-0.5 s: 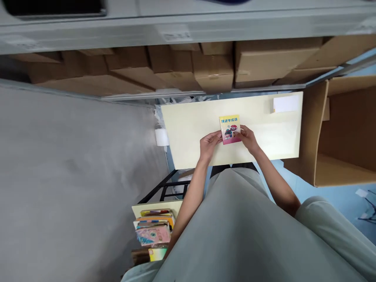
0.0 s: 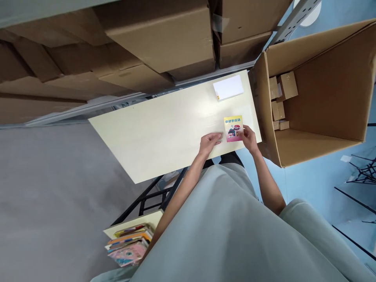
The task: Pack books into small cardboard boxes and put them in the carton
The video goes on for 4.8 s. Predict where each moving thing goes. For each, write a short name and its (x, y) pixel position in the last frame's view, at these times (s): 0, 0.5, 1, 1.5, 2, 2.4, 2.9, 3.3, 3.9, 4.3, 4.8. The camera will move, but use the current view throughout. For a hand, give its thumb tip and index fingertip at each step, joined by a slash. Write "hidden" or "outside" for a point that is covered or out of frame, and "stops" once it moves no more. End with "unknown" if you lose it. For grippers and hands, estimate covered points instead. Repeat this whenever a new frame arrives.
small yellow and pink book: (234, 128) (239, 125) (239, 123) (239, 123) (239, 123) (240, 123) (242, 123) (239, 123) stops
translucent white foam wrap sheet: (214, 132) (214, 132) (232, 125) (232, 123) (230, 123) (230, 123) (231, 126) (229, 128) (225, 127) stops
left hand: (222, 134)/(221, 135) (225, 133)/(225, 132) (224, 134)/(226, 131) (229, 130)/(226, 131) (227, 132)/(227, 132) (236, 132)/(237, 132) (230, 132)/(230, 133) stops
right hand: (237, 130)/(237, 127) (243, 127)/(243, 124) (250, 124)/(250, 123) (251, 122)/(250, 124) (247, 121)/(248, 123) (245, 122)/(248, 121) (247, 125)/(247, 126) (243, 127)/(243, 126) (241, 126)/(240, 124) stops

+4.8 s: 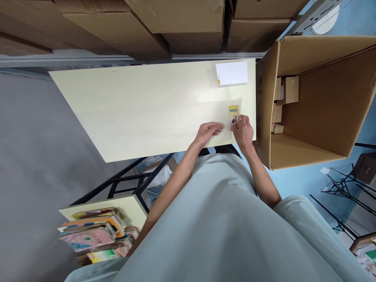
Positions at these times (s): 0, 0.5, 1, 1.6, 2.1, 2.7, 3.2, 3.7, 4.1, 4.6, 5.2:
small yellow and pink book: (234, 117) (233, 117) (233, 116) (233, 116) (233, 116) (233, 116) (233, 116) (233, 116) (233, 116) (231, 116) (220, 117)
left hand: (222, 125)/(222, 127) (221, 126)/(222, 127) (223, 125)/(221, 130) (223, 124)/(221, 130) (224, 126)/(222, 129) (224, 125)/(220, 127) (220, 126)/(220, 126) (218, 127)/(218, 129) (220, 127)/(220, 125) (220, 125)/(218, 128) (209, 122)/(208, 117)
right hand: (237, 122)/(236, 120) (234, 123)/(234, 119) (234, 123)/(234, 120) (234, 123)/(235, 120) (235, 123)/(235, 120) (235, 123)/(236, 121) (235, 123)/(235, 121) (235, 123)/(236, 121) (235, 123)/(235, 121) (232, 124)/(232, 120) (212, 128)/(218, 122)

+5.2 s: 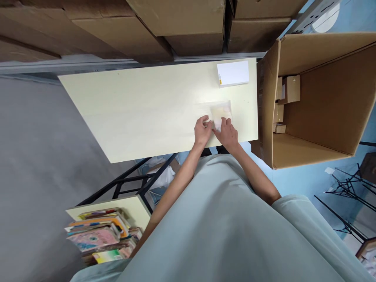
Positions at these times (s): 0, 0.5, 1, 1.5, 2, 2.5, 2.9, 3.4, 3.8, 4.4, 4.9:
small yellow and pink book: (222, 117) (222, 119) (221, 119) (218, 119) (204, 122) (202, 121) (203, 122) (177, 129) (183, 128) (189, 123) (188, 125)
translucent white foam wrap sheet: (220, 117) (222, 121) (221, 120) (218, 119) (204, 122) (203, 123) (203, 123) (177, 129) (183, 128) (188, 125) (189, 126)
left hand: (210, 121)/(210, 117) (219, 120)/(215, 122) (212, 119)/(212, 121) (210, 121)/(213, 116) (199, 123)/(202, 126) (192, 126)/(192, 118) (192, 128)/(193, 119) (172, 128)/(177, 124) (171, 129)/(175, 126) (182, 131)/(183, 124) (180, 117)/(179, 111)
right hand: (213, 128)/(219, 122) (233, 123)/(234, 120) (228, 121)/(231, 121) (223, 122)/(226, 123) (204, 129)/(203, 127) (210, 122)/(211, 119) (211, 122)/(211, 122) (180, 129)/(182, 126) (191, 126)/(193, 124) (194, 125)/(197, 121) (207, 109)/(204, 106)

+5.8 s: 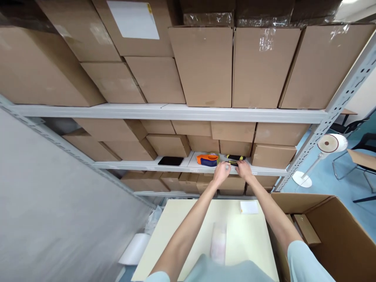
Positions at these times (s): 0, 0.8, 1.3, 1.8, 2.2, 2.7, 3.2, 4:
black and yellow utility knife: (234, 163) (234, 200) (223, 234) (218, 233) (217, 239) (215, 259) (214, 278) (226, 259)
left hand: (229, 167)/(232, 167) (219, 209)/(222, 208) (210, 228)/(211, 230) (214, 226)/(211, 228) (213, 226)/(211, 228) (213, 226)/(211, 228) (214, 226)/(212, 227) (217, 229)/(219, 226)
right hand: (237, 167)/(236, 164) (235, 206)/(236, 199) (222, 239)/(224, 232) (217, 239)/(219, 231) (218, 247)/(219, 238) (216, 269)/(218, 258) outside/(217, 277) (228, 267)/(228, 256)

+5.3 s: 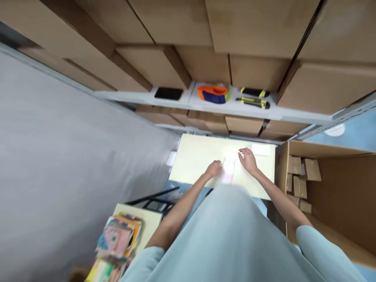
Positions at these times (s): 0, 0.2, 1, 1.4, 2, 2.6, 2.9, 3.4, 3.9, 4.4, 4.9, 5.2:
small yellow and pink book: (228, 171) (228, 172) (231, 172) (216, 169) (202, 163) (207, 163) (209, 161) (207, 164) (202, 158) (204, 163) (200, 165) (201, 166)
translucent white foam wrap sheet: (228, 171) (228, 172) (230, 173) (216, 170) (201, 163) (206, 163) (209, 162) (207, 164) (202, 157) (205, 163) (200, 165) (201, 166)
left hand: (221, 168)/(222, 164) (222, 176)/(222, 173) (227, 178)/(226, 173) (212, 167)/(213, 164) (188, 165)/(193, 164) (192, 165)/(194, 162) (195, 165)/(198, 165) (198, 166)/(199, 160) (199, 166)/(196, 165) (193, 164)/(195, 159) (189, 168)/(194, 165) (191, 168)/(194, 166)
right hand: (240, 153)/(238, 151) (237, 174)/(237, 172) (231, 172)/(233, 174) (213, 170)/(219, 170) (197, 169)/(204, 164) (204, 168)/(209, 163) (207, 165)/(212, 161) (205, 166)/(211, 162) (196, 172)/(199, 170) (207, 166)/(210, 166) (204, 171)/(209, 170) (206, 170)/(213, 165)

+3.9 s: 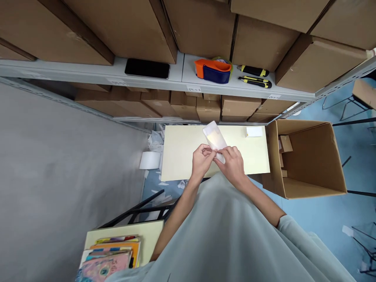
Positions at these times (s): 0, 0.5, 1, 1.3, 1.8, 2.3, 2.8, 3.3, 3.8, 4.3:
small yellow and pink book: (216, 142) (218, 146) (216, 149) (217, 149) (216, 150) (216, 154) (213, 157) (192, 160) (174, 150) (169, 143)
translucent white foam wrap sheet: (216, 141) (218, 146) (216, 149) (217, 149) (216, 150) (216, 155) (213, 158) (192, 160) (174, 150) (169, 142)
left hand: (218, 149)/(212, 150) (208, 148)/(205, 145) (210, 152)/(209, 150) (211, 152)/(208, 151) (212, 154)/(209, 153) (213, 158)/(210, 156) (208, 157)/(207, 153) (188, 157)/(189, 160) (170, 154)/(172, 150) (168, 147)/(167, 142)
right hand: (215, 156)/(216, 153) (225, 148)/(226, 148) (226, 152)/(226, 152) (227, 151)/(229, 147) (228, 153)/(228, 149) (221, 152)/(227, 147) (223, 155)/(224, 152) (208, 157)/(208, 159) (185, 149)/(191, 148) (179, 140)/(180, 140)

